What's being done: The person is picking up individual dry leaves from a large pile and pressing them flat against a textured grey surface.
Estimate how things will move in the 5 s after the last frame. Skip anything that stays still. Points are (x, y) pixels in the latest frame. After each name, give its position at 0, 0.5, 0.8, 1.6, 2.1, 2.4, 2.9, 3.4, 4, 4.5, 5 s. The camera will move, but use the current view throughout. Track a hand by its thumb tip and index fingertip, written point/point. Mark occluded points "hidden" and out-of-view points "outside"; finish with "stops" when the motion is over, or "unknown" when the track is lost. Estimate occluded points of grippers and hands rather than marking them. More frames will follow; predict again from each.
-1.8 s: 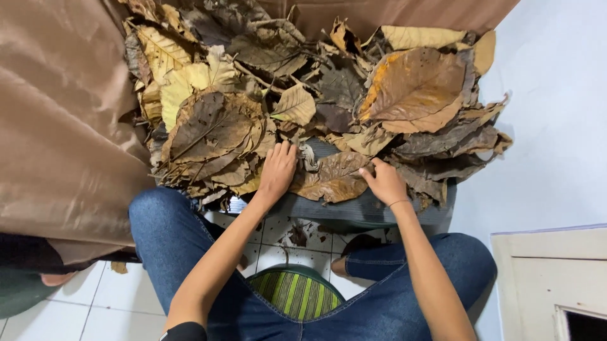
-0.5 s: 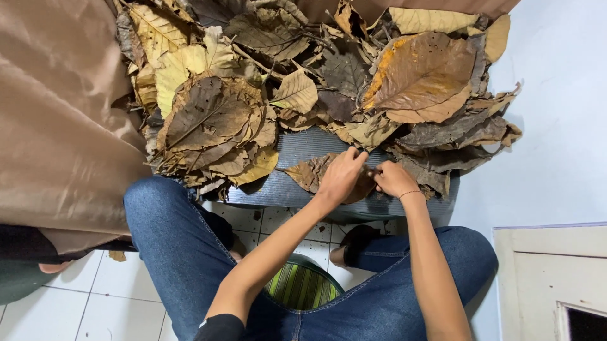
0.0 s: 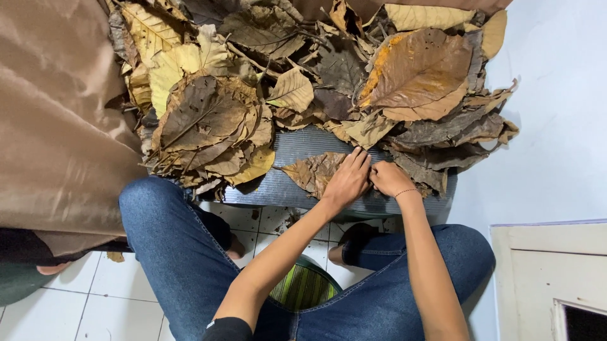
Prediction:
small oval brown dry leaf: (322, 175) (335, 178) (328, 176) (334, 179) (322, 175) (328, 178) (325, 178) (330, 179) stops
left hand: (365, 181)/(369, 158) (325, 170)/(331, 153) (347, 170)/(350, 154) (329, 166)/(334, 149) (345, 177)/(356, 159) (295, 162)/(305, 141) (337, 173)/(347, 152) (330, 164)/(340, 144) (334, 169)/(342, 142) (318, 166)/(324, 141) (308, 168)/(312, 147)
right hand: (372, 174)/(373, 182) (369, 175)/(372, 185) (369, 174)/(373, 185) (362, 176)/(368, 155) stops

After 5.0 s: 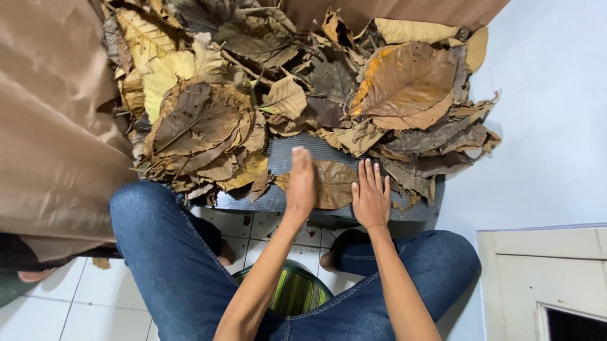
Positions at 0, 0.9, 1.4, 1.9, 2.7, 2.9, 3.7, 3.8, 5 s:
left hand: (300, 174)/(304, 154) (310, 174)/(318, 157) (319, 181)/(325, 165) (308, 183)/(316, 163) (312, 190)/(335, 167) (310, 193)/(320, 170) (297, 169)/(302, 147) (295, 156)/(302, 138) (277, 178)/(273, 173)
right hand: (354, 181)/(359, 162) (353, 182)/(359, 162) (353, 182)/(359, 162) (353, 182)/(359, 162) (353, 180)/(358, 161) (353, 181)/(359, 161) (353, 180)/(359, 161) (354, 180)/(360, 161) (344, 175)/(348, 168)

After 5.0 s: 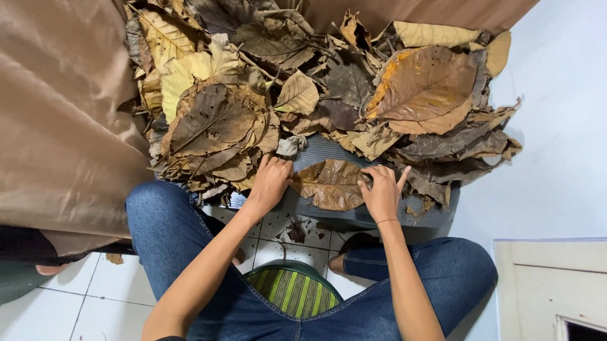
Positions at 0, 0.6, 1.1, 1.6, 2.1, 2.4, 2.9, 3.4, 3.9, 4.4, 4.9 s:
small oval brown dry leaf: (331, 185) (334, 183) (335, 163) (333, 177) (333, 177) (340, 171) (343, 175) stops
small crumpled grey cloth: (290, 146) (290, 146) (290, 146) (297, 142) (316, 150) (336, 185) (331, 181) (353, 181) (361, 184) (358, 181) (359, 176)
left hand: (291, 181)/(287, 175) (296, 165)/(295, 163) (289, 161)/(293, 159) (284, 161)/(294, 143) (307, 164)/(315, 155) (330, 192)/(336, 180) (304, 175)/(301, 151) stops
right hand: (358, 180)/(362, 173) (358, 182)/(365, 169) (379, 168)/(375, 167) (363, 188)/(359, 183) (348, 180)/(349, 165) (335, 195)/(335, 174) (333, 190)/(332, 170) (360, 192)/(360, 166) (366, 191)/(372, 169) (364, 188)/(366, 168) (365, 183)/(367, 164)

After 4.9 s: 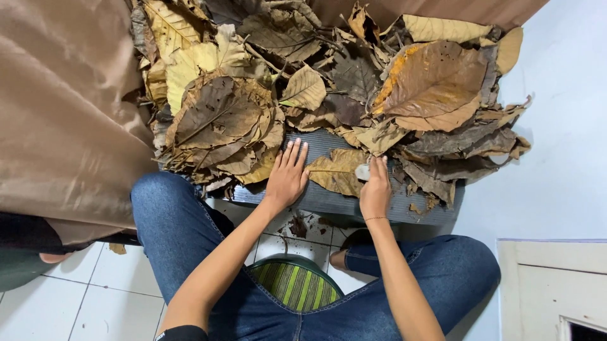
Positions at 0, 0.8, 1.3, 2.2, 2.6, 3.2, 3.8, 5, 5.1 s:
small crumpled grey cloth: (364, 171) (337, 181) (349, 175) (345, 175) (336, 180) (357, 174) (368, 172) (334, 179) (335, 177)
right hand: (370, 178)/(373, 159) (343, 184)/(333, 166) (349, 181)/(349, 178) (348, 184)/(340, 164) (338, 183)/(330, 162) (359, 185)/(350, 161) (370, 180)/(366, 157) (339, 184)/(325, 164) (339, 184)/(325, 167)

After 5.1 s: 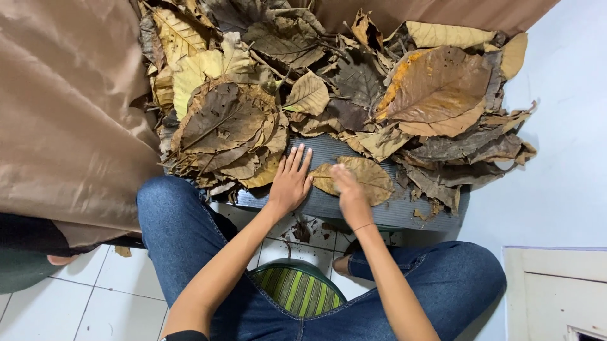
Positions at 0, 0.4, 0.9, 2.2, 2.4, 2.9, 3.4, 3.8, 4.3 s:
small crumpled grey cloth: (339, 182) (336, 184) (329, 185) (373, 179) (331, 181) (329, 182) (338, 185) (379, 177) (388, 173)
left hand: (313, 177)/(311, 151) (313, 176)/(311, 151) (313, 178)/(311, 152) (313, 176)/(311, 151) (313, 176)/(311, 151) (313, 176)/(311, 151) (313, 177)/(311, 151) (312, 176)/(313, 152) (293, 172)/(307, 163)
right hand: (343, 188)/(329, 171) (343, 188)/(327, 171) (334, 190)/(321, 176) (374, 186)/(368, 166) (334, 192)/(317, 175) (330, 194)/(314, 179) (343, 189)/(331, 170) (381, 184)/(378, 166) (390, 179)/(387, 166)

